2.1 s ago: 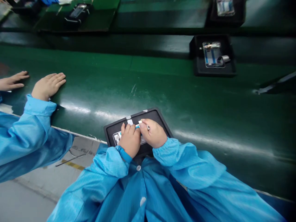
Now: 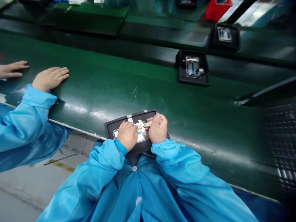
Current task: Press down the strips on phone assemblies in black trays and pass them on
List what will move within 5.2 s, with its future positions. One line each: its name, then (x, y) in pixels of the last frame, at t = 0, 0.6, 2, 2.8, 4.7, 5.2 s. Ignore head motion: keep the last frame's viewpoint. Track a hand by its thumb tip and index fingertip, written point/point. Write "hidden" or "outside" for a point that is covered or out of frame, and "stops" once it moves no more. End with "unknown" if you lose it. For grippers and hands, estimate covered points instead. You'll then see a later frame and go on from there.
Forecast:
black tray with phone assembly: (134, 133) (134, 133) (134, 133) (134, 133) (134, 133) (88, 107)
left hand: (137, 129)/(138, 129) (135, 127)/(136, 128) (143, 133)/(141, 127) (141, 132)/(140, 127) (112, 131)/(117, 132) unknown
right hand: (156, 115)/(155, 114) (153, 115)/(151, 114) (154, 115)/(152, 114) (153, 111)/(150, 113) (162, 126)/(160, 129) (169, 101)/(165, 104)

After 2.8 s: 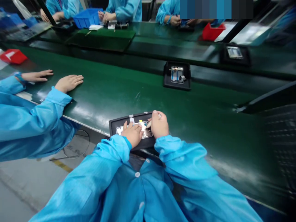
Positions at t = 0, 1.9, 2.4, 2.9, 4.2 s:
black tray with phone assembly: (135, 131) (135, 131) (99, 106) (60, 79) (60, 79)
black tray with phone assembly: (177, 75) (177, 75) (177, 75) (172, 55) (147, 129)
left hand: (142, 132)/(141, 128) (115, 128)/(120, 130) unknown
right hand: (152, 112)/(150, 115) (161, 128)/(160, 131) (168, 105)/(165, 108) (170, 86)/(172, 85) (152, 150)/(151, 149)

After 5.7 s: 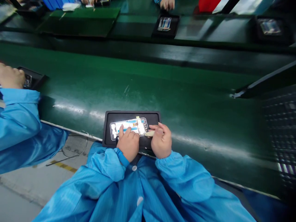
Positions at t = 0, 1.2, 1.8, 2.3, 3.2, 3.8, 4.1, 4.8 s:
small beige pressing stick: (150, 133) (145, 131) (148, 130) (150, 130) (143, 121) (140, 122) (138, 123) (144, 120)
left hand: (136, 137)/(138, 137) (137, 137)/(138, 137) (138, 135)/(138, 136) (137, 134)/(138, 134) (133, 126)/(134, 123) (135, 127)/(135, 124) (135, 128)/(135, 123) (132, 124)/(133, 123)
right hand: (156, 130)/(157, 124) (141, 130)/(138, 129) (150, 124)/(148, 119) (157, 122)/(157, 119) (150, 111)/(148, 109) (145, 117)/(145, 113) (141, 117)/(138, 114) (149, 112)/(148, 110)

